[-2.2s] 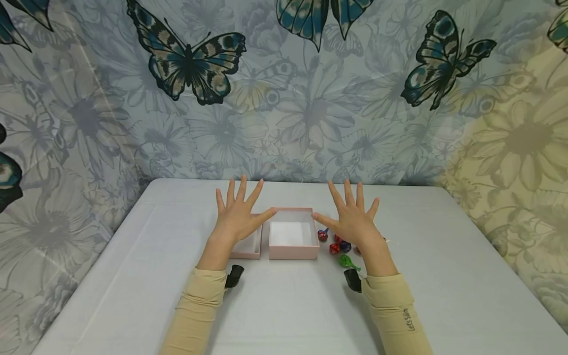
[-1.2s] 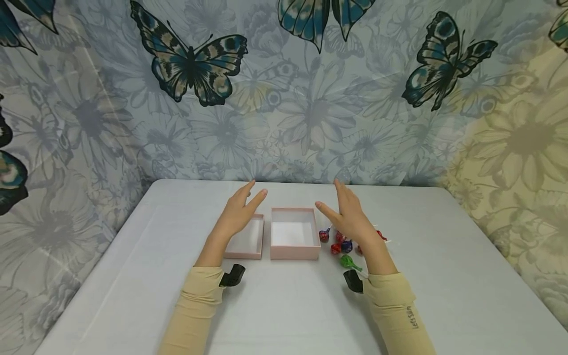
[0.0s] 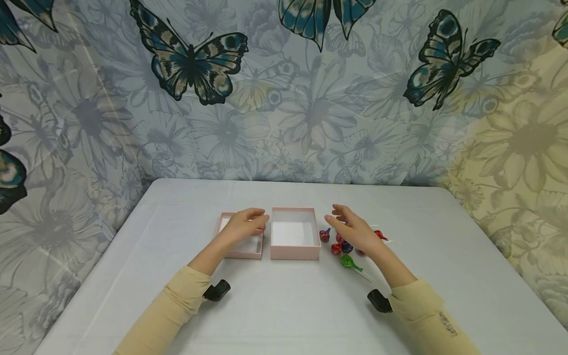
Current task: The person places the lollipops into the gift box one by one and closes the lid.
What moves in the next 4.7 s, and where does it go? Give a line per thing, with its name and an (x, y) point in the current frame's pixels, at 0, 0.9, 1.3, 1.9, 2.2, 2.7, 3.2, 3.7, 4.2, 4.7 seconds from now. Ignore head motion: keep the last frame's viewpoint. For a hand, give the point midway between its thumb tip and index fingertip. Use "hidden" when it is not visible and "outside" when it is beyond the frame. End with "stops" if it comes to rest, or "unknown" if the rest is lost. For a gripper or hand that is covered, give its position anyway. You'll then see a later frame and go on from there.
green lollipop: (347, 261) (347, 261) (347, 261) (346, 260) (346, 260) (346, 261) (343, 257) (338, 247) (332, 233) (323, 218)
left hand: (274, 213) (279, 225) stops
right hand: (337, 211) (354, 232) (357, 247) (353, 262) (353, 262) (353, 263) (351, 259) (347, 248) (341, 236) (330, 219)

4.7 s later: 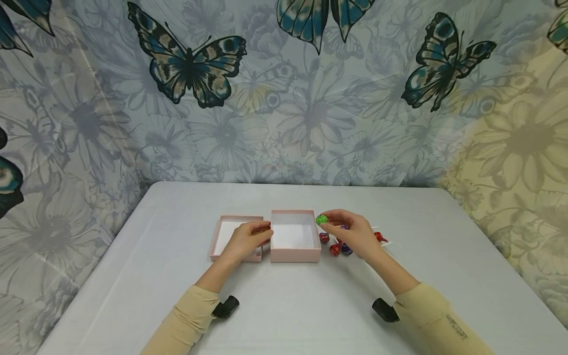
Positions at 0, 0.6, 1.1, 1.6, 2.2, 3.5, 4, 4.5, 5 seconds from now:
green lollipop: (322, 220) (297, 210) (281, 219) (276, 225) stops
right hand: (329, 220) (304, 211) (288, 220) (282, 228) (281, 227) (296, 220) (312, 214) (343, 221) (370, 232)

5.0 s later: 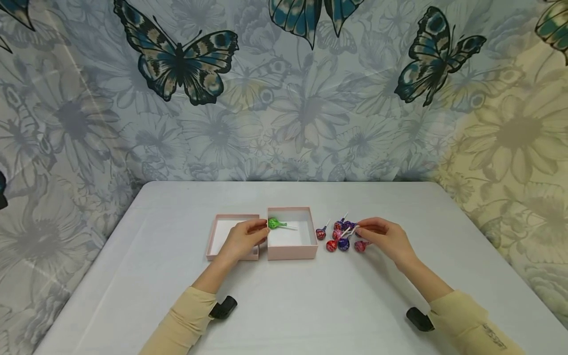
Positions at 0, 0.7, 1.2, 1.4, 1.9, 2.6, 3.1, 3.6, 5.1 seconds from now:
pink lollipop: (360, 246) (362, 246) (362, 246) (361, 245) (351, 239) (329, 221) (310, 209) (289, 213) (272, 229)
right hand: (366, 228) (369, 245) (368, 247) (368, 247) (358, 241) (337, 221) (318, 209) (296, 213) (278, 232)

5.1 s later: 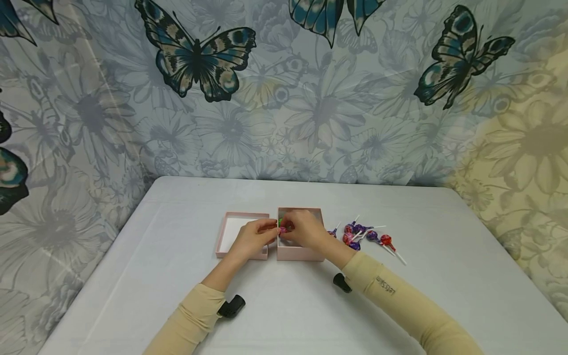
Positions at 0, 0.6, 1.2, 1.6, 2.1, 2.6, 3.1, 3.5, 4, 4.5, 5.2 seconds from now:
right hand: (288, 233) (288, 232) (290, 232) (289, 233) (290, 230) (305, 217) (333, 213) (363, 219) (399, 229) (404, 236) (397, 243)

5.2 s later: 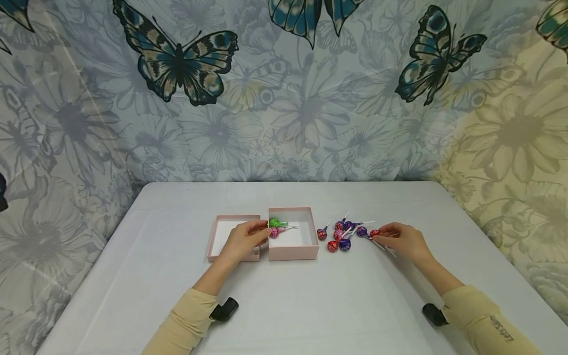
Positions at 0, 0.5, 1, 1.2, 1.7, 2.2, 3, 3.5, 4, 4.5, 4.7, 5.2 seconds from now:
red lollipop: (375, 234) (374, 233) (358, 227) (348, 222) (319, 214) (290, 216) (275, 234) (272, 239) stops
right hand: (385, 237) (383, 235) (368, 228) (356, 225) (328, 216) (299, 217) (283, 237) (281, 240) (280, 241) (283, 240) (283, 241) (285, 233)

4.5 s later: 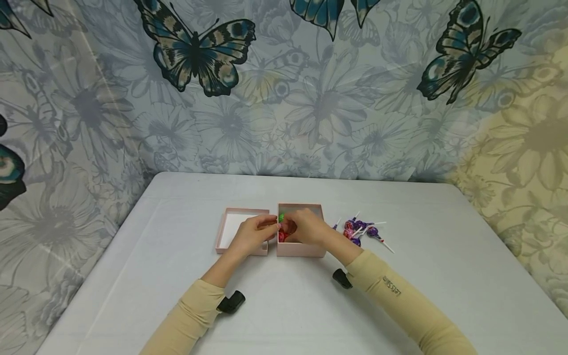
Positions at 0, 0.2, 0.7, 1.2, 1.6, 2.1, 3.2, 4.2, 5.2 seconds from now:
purple lollipop: (373, 232) (373, 232) (373, 232) (373, 232) (373, 232) (373, 232) (374, 231) (371, 220) (341, 210)
right hand: (293, 238) (293, 238) (296, 230) (313, 209) (340, 196) (377, 191) (387, 225) (380, 222) (350, 211)

